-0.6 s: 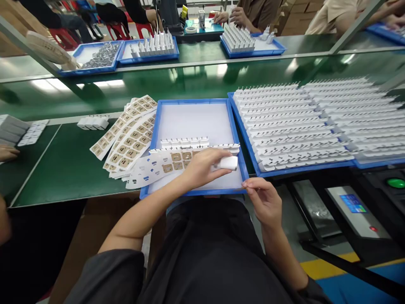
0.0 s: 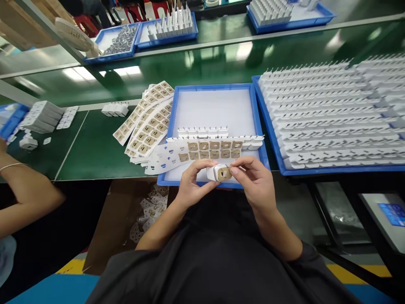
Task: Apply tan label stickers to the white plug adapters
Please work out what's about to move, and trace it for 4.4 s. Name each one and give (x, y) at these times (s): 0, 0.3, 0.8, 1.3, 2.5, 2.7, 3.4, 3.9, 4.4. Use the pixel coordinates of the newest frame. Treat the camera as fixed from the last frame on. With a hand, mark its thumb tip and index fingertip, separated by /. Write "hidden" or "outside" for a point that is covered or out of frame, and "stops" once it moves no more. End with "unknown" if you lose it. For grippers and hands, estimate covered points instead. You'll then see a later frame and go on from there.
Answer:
white plug adapter: (216, 173) (218, 172) (217, 173) (215, 172) (215, 175) (213, 178) (212, 176) (193, 173) (151, 182)
tan label sticker: (224, 174) (225, 173) (223, 174) (217, 173) (219, 176) (215, 180) (214, 181) (196, 173) (162, 180)
left hand: (218, 182)/(214, 165) (219, 182)/(215, 165) (218, 181)/(215, 166) (216, 180)/(212, 167) (215, 183)/(211, 172) (215, 184)/(210, 172) (213, 181)/(207, 177) (196, 179)/(186, 168) (166, 185)/(153, 178)
right hand: (230, 167)/(232, 166) (232, 167)/(233, 165) (229, 168)/(231, 165) (221, 169)/(223, 163) (211, 177)/(217, 169) (214, 172)/(217, 169) (216, 172)/(215, 169) (205, 174)/(202, 174) (164, 170)/(162, 171)

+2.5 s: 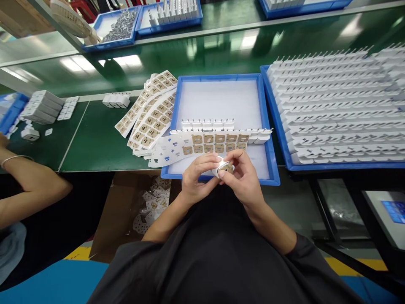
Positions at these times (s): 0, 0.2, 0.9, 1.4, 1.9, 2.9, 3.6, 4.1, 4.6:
white plug adapter: (223, 169) (220, 172) (219, 170) (200, 166) (161, 174) (86, 131) (91, 127) (90, 126) (87, 126)
tan label sticker: (226, 170) (222, 174) (221, 175) (202, 166) (167, 173) hidden hidden hidden hidden
left hand: (221, 177)/(218, 166) (221, 178)/(217, 166) (219, 175)/(214, 170) (202, 173)/(192, 161) (171, 178)/(159, 171) (97, 135)/(81, 133) (99, 130)/(77, 125) (99, 134)/(78, 124) (155, 140)/(154, 130)
right hand: (217, 170)/(224, 162) (221, 166)/(224, 163) (223, 165)/(222, 163) (211, 167)/(209, 167) (169, 163)/(167, 164) (166, 199)/(167, 195) unknown

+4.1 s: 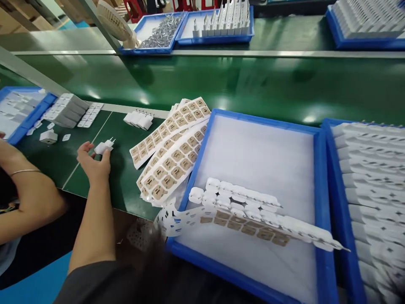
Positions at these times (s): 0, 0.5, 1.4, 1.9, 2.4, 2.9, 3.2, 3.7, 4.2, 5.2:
partly used sheet of tan stickers: (223, 220) (222, 234) (220, 266) (212, 274) outside stops
white plug adapter: (104, 148) (98, 158) stops
white plug adapter: (197, 196) (197, 196) (197, 196) (197, 196) (195, 199) (207, 265) (206, 266) (211, 287) stops
tan label sticker: hidden hidden (207, 255) (257, 289) (231, 269) outside outside (219, 301) (213, 294) (211, 289)
left hand: (111, 155)/(92, 144) (169, 218)/(170, 197) (198, 262)/(188, 250) (196, 239)/(195, 228) (194, 204)/(196, 189) (197, 289)/(201, 234) (212, 280)/(203, 252) outside/(216, 277) (223, 302)/(214, 281) (224, 299)/(214, 281)

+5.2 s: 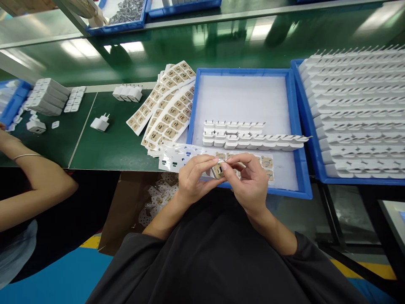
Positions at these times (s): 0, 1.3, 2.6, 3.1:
right hand: (224, 164)/(227, 164) (229, 164)/(233, 164) (218, 178)/(217, 159) (223, 165)/(220, 162)

